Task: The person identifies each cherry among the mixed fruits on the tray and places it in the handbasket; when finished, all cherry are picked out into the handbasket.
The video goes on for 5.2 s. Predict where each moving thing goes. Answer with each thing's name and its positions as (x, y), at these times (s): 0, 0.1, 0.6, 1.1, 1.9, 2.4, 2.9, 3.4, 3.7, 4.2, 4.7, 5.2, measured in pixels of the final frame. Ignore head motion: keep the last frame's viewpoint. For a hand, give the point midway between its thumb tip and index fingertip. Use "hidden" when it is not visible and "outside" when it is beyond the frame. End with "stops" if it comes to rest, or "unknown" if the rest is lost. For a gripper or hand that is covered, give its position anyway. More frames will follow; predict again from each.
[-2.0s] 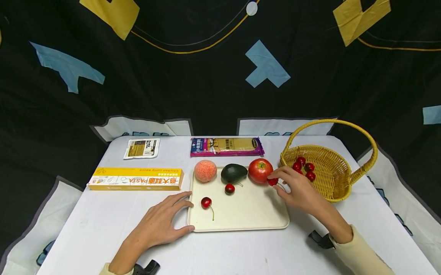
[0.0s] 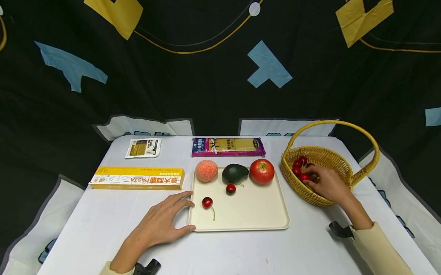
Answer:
dark red cherry: (231, 189) (231, 189) (231, 189) (231, 189) (231, 189) (231, 189) (230, 190) (233, 196) (235, 197) (249, 193) (266, 187) (282, 177)
right hand: (296, 178) (296, 178) (298, 174) (287, 167) (242, 185) (229, 193) (226, 195) (227, 198) (229, 199) (244, 195) (259, 188) (275, 179)

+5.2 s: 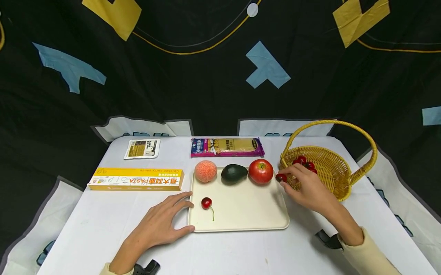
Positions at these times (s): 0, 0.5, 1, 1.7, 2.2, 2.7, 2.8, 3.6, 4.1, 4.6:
dark red cherry: (281, 177) (298, 174) (309, 174) (312, 178) stops
right hand: (274, 179) (290, 173) (300, 174) (303, 177) (302, 179) (295, 170) (291, 169) (241, 185) (220, 197) (204, 208)

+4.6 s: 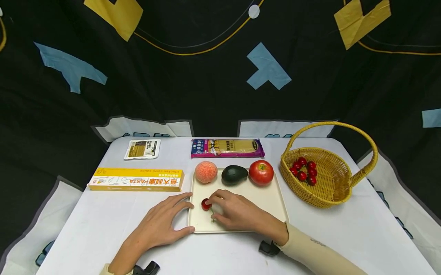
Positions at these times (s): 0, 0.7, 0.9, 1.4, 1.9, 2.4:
red cherry with long stem: (206, 204) (215, 211) (220, 213) (251, 197) (280, 183) (303, 176)
right hand: (205, 209) (209, 214) (215, 214) (242, 199) (272, 183) (294, 176)

